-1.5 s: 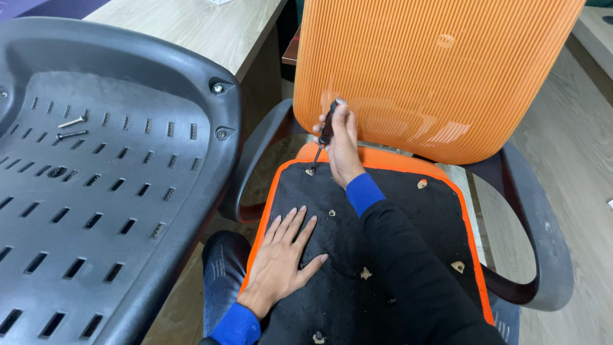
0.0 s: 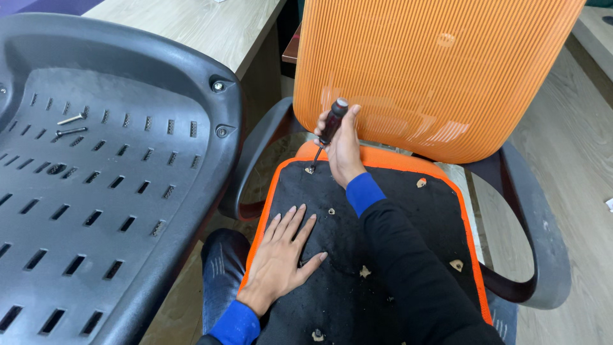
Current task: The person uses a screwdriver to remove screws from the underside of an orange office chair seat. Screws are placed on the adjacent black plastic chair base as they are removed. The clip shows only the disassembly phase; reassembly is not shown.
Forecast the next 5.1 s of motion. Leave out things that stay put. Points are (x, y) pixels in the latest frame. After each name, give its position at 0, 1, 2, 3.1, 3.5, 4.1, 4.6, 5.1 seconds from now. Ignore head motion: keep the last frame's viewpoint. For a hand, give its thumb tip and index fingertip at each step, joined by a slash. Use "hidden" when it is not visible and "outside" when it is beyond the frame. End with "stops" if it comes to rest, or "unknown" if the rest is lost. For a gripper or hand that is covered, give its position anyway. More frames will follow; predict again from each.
red and black screwdriver: (329, 129) (332, 131) (334, 130) (362, 182) (367, 192) stops
left hand: (324, 255)/(313, 214) (324, 256)/(313, 215) (325, 254)/(314, 215) (326, 229)/(306, 189) (325, 198)/(311, 165) (312, 172)/(305, 166) (315, 175)/(304, 164) (317, 170)/(306, 166)
right hand: (357, 105)/(325, 116) (360, 108)/(334, 115) (356, 109)/(333, 118) (342, 179)/(360, 175) (350, 191)/(361, 186) stops

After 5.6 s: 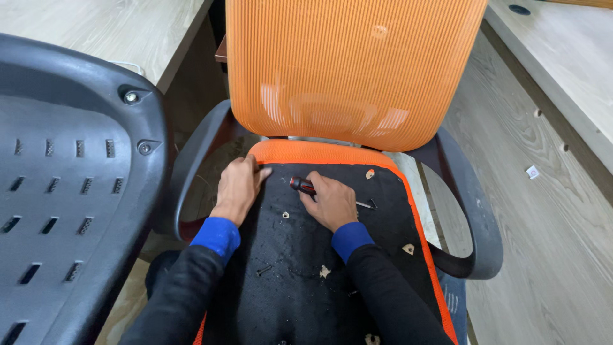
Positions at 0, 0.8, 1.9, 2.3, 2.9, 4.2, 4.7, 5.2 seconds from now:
red and black screwdriver: (317, 191) (318, 190) (319, 191) (320, 192) (326, 203) (383, 229) (396, 252) (385, 265)
orange seat cushion with black underside: (326, 263) (326, 263) (326, 263) (326, 263) (323, 257) (314, 268) stops
black screw: hidden hidden hidden hidden (287, 240) hidden (295, 264) (295, 264)
left hand: (266, 169)/(252, 169) (260, 177)/(267, 170) (254, 162)/(250, 160) (287, 206)/(272, 215) (296, 245)/(289, 240) (329, 275)/(325, 259) outside/(309, 308) outside/(301, 320)
right hand: (302, 191)/(311, 187) (302, 191)/(312, 187) (302, 192)/(312, 187) (302, 193)/(312, 188) (304, 203)/(315, 198) (418, 206)/(394, 207) (439, 236)/(412, 235) (425, 245)/(401, 245)

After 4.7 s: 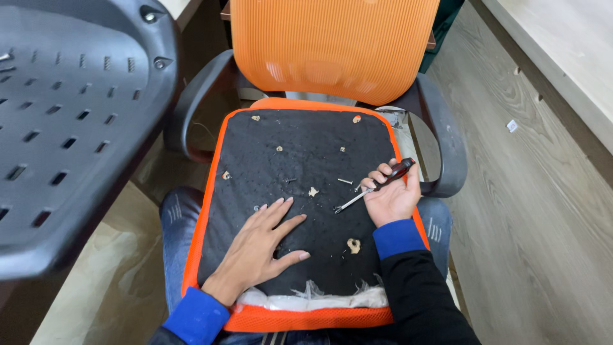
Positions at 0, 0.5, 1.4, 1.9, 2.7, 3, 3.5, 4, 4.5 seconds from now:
red and black screwdriver: (382, 181) (373, 196) (379, 192) (377, 189) (374, 190) (373, 188) (293, 189) (299, 190) (305, 189)
left hand: (306, 255)/(301, 216) (299, 261)/(294, 228) (268, 288)/(277, 257) (267, 278)/(272, 256) (274, 253)/(269, 244) (273, 254)/(272, 247) (273, 254)/(266, 241) stops
right hand: (420, 163)/(396, 164) (408, 173)/(387, 176) (408, 176)/(388, 173) (406, 173)/(386, 171) (403, 170)/(383, 169) (404, 167)/(381, 169) (314, 171)/(289, 163) (303, 181)/(295, 165) (302, 185)/(303, 165)

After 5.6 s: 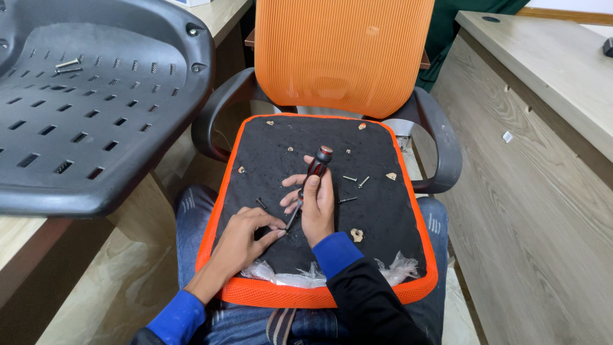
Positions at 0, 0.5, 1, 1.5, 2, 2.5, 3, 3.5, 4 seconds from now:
red and black screwdriver: (312, 178) (316, 178) (315, 178) (313, 177) (311, 177) (296, 174) (292, 177) (303, 174) (305, 175)
left hand: (282, 235)/(283, 226) (281, 234)/(284, 225) (273, 228)/(280, 219) (273, 229)/(281, 221) (275, 232)/(283, 224) (280, 234)/(281, 223) (279, 235)/(278, 213) (282, 237)/(283, 211) (282, 238)/(282, 216)
right hand: (315, 175)/(306, 160) (319, 175)/(308, 166) (317, 176)/(308, 165) (314, 177)/(305, 167) (312, 178)/(302, 168) (309, 165)/(286, 173) (309, 170)/(281, 179) (318, 170)/(292, 172) (314, 171)/(297, 171)

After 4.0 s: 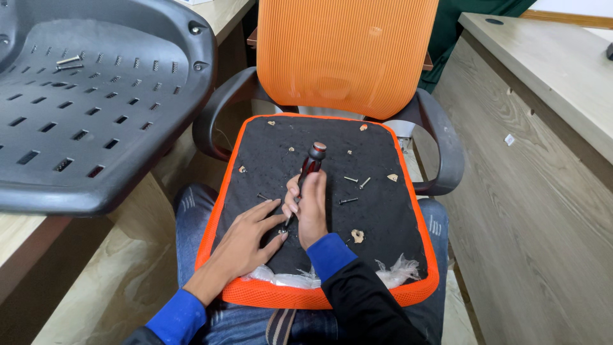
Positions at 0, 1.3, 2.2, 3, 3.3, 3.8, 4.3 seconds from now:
right hand: (315, 172)/(299, 172) (317, 173)/(295, 174) (312, 175)/(293, 174) (315, 175)/(292, 175) (313, 173)/(286, 177) (322, 173)/(293, 176) (318, 174)/(299, 175)

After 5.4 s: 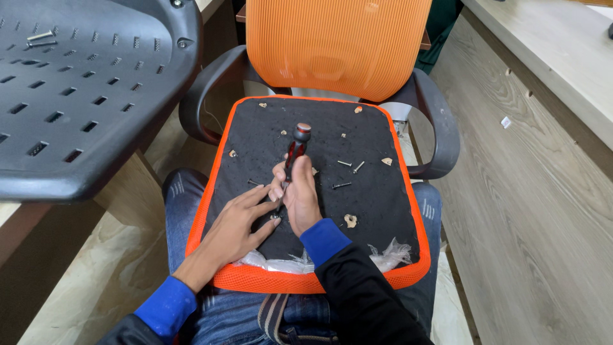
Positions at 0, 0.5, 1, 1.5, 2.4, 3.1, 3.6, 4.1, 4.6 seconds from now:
left hand: (275, 225)/(277, 203) (275, 224)/(277, 204) (275, 224)/(275, 205) (283, 228)/(266, 175) (284, 226)/(274, 182) stops
right hand: (305, 157)/(285, 159) (305, 157)/(290, 155) (307, 156)/(280, 161) (313, 156)/(284, 161) (318, 155)/(291, 160) (317, 156)/(283, 163) (313, 157)/(290, 164) (314, 158)/(288, 163) (319, 157)/(286, 166)

